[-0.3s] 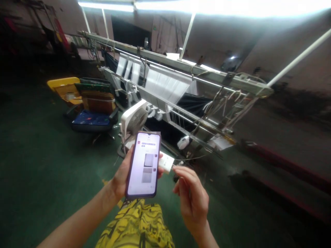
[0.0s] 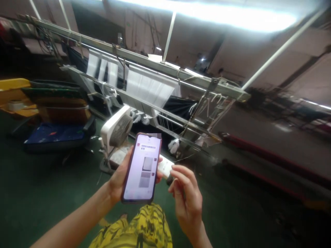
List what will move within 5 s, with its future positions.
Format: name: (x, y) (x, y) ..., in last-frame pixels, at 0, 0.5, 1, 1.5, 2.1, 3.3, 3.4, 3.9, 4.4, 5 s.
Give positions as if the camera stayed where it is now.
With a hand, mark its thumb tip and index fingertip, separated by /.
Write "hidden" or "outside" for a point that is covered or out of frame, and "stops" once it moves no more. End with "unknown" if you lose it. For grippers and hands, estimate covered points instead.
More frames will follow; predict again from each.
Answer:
smartphone: (142, 169) (141, 152) (139, 155) (139, 159) (140, 160) (141, 156) (141, 155) (141, 160) (143, 158) (140, 156)
white charger plug: (166, 167) (162, 153) (161, 155) (162, 159) (161, 163) (160, 160) (160, 159) (160, 167) (156, 179) (153, 173)
left hand: (138, 149)/(161, 159) (140, 137)/(156, 146) (138, 139)/(156, 149) (139, 142)/(157, 154) (139, 142)/(157, 154) (138, 139)/(157, 151) (139, 139)/(157, 151) (141, 142)/(159, 155) (136, 147)/(156, 163) (134, 147)/(153, 167)
right hand: (177, 184)/(171, 175) (158, 169)/(149, 154) (156, 171)/(146, 155) (159, 178)/(150, 162) (154, 179)/(144, 162) (150, 172)/(141, 159) (151, 172)/(141, 158) (165, 142)/(162, 145) (163, 137)/(160, 144) (159, 164)/(153, 155)

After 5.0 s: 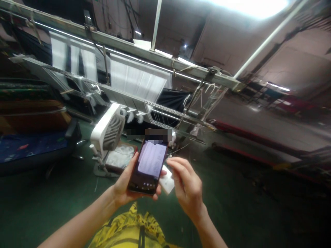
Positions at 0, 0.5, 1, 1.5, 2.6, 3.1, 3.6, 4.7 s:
smartphone: (149, 164) (148, 160) (145, 159) (144, 158) (146, 156) (145, 157) (144, 159) (145, 160)
white charger plug: (167, 180) (164, 178) (163, 168) (163, 169) (166, 168) (165, 168) (164, 170) (165, 172)
left hand: (140, 155)/(165, 173) (138, 153)/(162, 168) (136, 152)/(161, 165) (135, 150)/(159, 157) (137, 150)/(157, 155) (136, 150)/(162, 165) (135, 151)/(162, 166) (137, 154)/(157, 159)
right hand: (175, 171)/(168, 164) (172, 181)/(165, 174) (165, 185)/(158, 180) (161, 190)/(153, 182) (149, 190)/(146, 175) (141, 203)/(134, 188) (142, 204)/(134, 191) (142, 192)/(138, 177)

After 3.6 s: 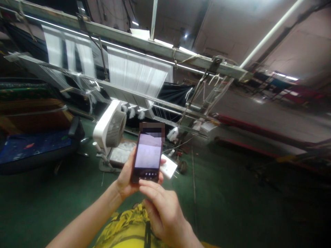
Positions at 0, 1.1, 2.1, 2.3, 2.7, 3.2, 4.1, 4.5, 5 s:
left hand: (138, 148)/(166, 162) (140, 151)/(160, 155) (141, 150)/(161, 155) (142, 150)/(161, 156) (142, 149)/(161, 156) (142, 150)/(159, 153) (140, 151)/(161, 155) (142, 151)/(163, 156) (141, 151)/(160, 154)
right hand: (148, 201)/(139, 189) (147, 189)/(142, 174) (151, 185)/(147, 172) (149, 183)/(145, 170) (147, 184)/(143, 170) (160, 178)/(156, 167) (153, 190)/(146, 179) (155, 189)/(148, 181) (154, 187)/(148, 178)

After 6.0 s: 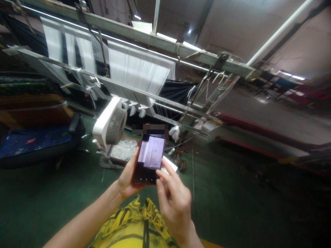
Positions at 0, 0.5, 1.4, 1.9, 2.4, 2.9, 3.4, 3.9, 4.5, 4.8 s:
smartphone: (150, 157) (150, 156) (150, 154) (150, 155) (148, 158) (149, 164) (148, 169) (149, 171) (149, 166) (147, 161)
white charger plug: (171, 165) (171, 166) (170, 164) (170, 166) (170, 168) (171, 175) (172, 180) (173, 183) (171, 179) (167, 175)
left hand: (143, 150)/(161, 154) (142, 149)/(162, 154) (142, 147)/(161, 154) (143, 149)/(162, 154) (141, 152)/(160, 155) (140, 156)/(161, 159) (141, 161)/(162, 167) (141, 163)/(163, 169) (140, 159)/(163, 168) (138, 155)/(161, 161)
right hand: (159, 183)/(154, 173) (154, 183)/(149, 173) (153, 181)/(147, 171) (153, 182)/(148, 171) (158, 190)/(153, 183) (150, 198)/(146, 199) (158, 206)/(152, 205) (156, 210)/(150, 206) (154, 210)/(148, 208) (151, 207)/(147, 209)

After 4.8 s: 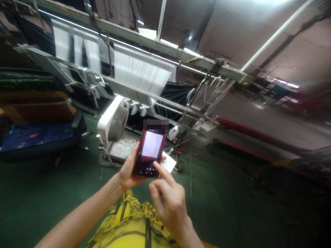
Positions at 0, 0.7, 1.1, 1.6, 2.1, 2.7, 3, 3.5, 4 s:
white charger plug: (168, 163) (169, 161) (169, 161) (168, 162) (167, 160) (167, 156) stops
left hand: (142, 145)/(162, 151) (143, 145)/(161, 152) (142, 146)/(159, 151) (142, 144)/(162, 150) (142, 143)/(159, 146) (142, 143)/(157, 145) stops
right hand: (154, 186)/(150, 188) (151, 175)/(149, 175) (154, 175)/(151, 176) (158, 184)/(153, 186) (158, 177)/(154, 181) (153, 163)/(154, 169) (155, 164)/(154, 170) stops

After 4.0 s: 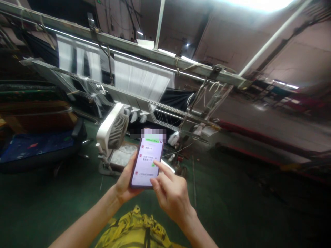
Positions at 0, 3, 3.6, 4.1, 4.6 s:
left hand: (140, 154)/(156, 157) (135, 149)/(157, 154) (136, 149)/(157, 153) (137, 152)/(154, 152) (139, 152)/(155, 151)

